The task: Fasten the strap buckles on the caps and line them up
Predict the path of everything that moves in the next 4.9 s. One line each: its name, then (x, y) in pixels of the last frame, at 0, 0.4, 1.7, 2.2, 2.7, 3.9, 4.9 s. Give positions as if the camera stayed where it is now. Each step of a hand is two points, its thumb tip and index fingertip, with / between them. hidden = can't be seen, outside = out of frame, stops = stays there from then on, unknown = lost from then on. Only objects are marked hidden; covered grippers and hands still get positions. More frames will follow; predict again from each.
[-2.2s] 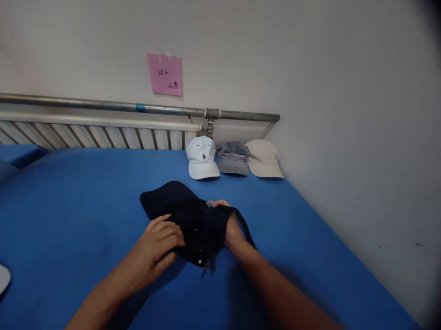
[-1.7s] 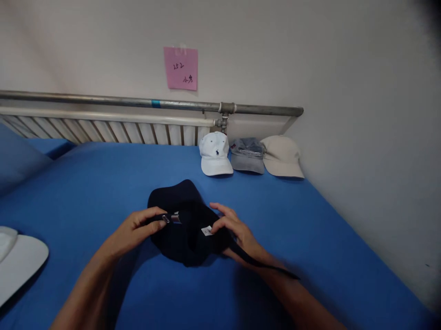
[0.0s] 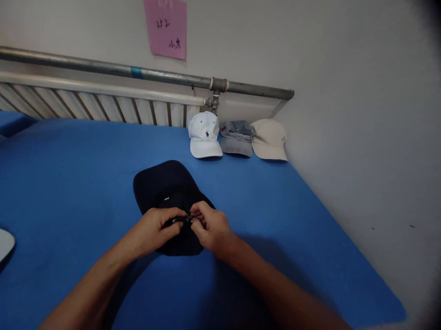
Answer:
left hand: (184, 223)/(192, 219) (174, 206)/(177, 205) (170, 211)/(171, 207) (173, 213)/(174, 211) (173, 213)/(174, 211) (176, 218)/(178, 215) (179, 217)/(179, 215)
right hand: (195, 220)/(188, 217) (204, 211)/(203, 212) (189, 220)/(185, 216) (187, 223)/(184, 219) (187, 223)/(184, 219) (187, 226)/(186, 224) (186, 227)/(186, 218)

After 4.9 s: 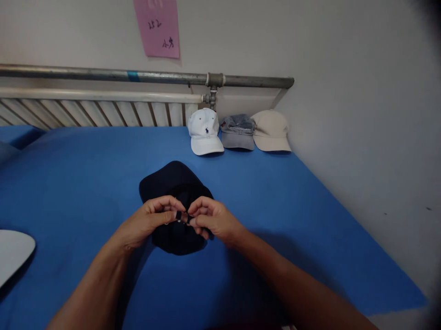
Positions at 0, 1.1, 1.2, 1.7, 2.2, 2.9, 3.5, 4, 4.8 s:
left hand: (182, 213)/(183, 211) (179, 219)/(176, 213) (180, 219)/(175, 216) (181, 218)/(175, 227) (175, 217)/(169, 228) (174, 217)/(170, 226) (179, 231)/(181, 226) (177, 235)/(177, 237) (170, 238)/(176, 230)
right hand: (190, 221)/(190, 213) (191, 223)/(189, 215) (185, 229)/(185, 216) (184, 228)/(185, 222) (187, 227)/(186, 221) (183, 226)/(180, 219) (182, 240)/(185, 234) (182, 236)/(189, 235) (183, 232)/(185, 231)

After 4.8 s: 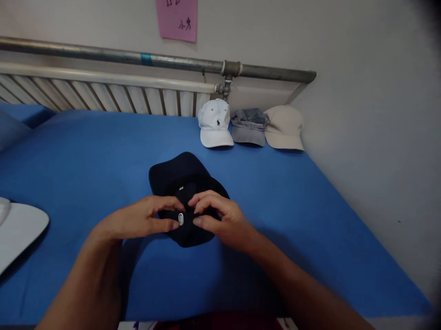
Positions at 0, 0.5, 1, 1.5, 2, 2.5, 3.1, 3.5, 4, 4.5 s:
left hand: (180, 225)/(186, 218) (187, 214)/(194, 208) (188, 210)/(192, 194) (193, 206)/(192, 192) stops
right hand: (194, 221)/(196, 220) (195, 209)/(195, 209) (197, 210)/(197, 213) (199, 209)/(197, 213) (196, 209)/(196, 212) (203, 207)/(200, 213) (201, 207)/(197, 218) (197, 206)/(198, 209) (204, 206)/(202, 207) (202, 211)/(199, 207)

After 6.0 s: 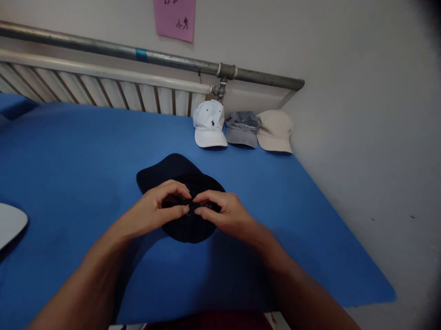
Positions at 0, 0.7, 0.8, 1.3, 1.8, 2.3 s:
dark navy baseball cap: (182, 196) (182, 197) (182, 197) (180, 199) (180, 201) (181, 205)
left hand: (189, 206)/(190, 199) (194, 225)/(191, 227) (194, 222)/(189, 227) (180, 211)/(178, 214) (180, 232)/(174, 234) (170, 236)/(162, 242)
right hand: (197, 210)/(192, 205) (198, 220)/(198, 223) (198, 216)/(199, 219) (213, 211)/(214, 212) (204, 221)/(208, 221) (205, 240)/(193, 227)

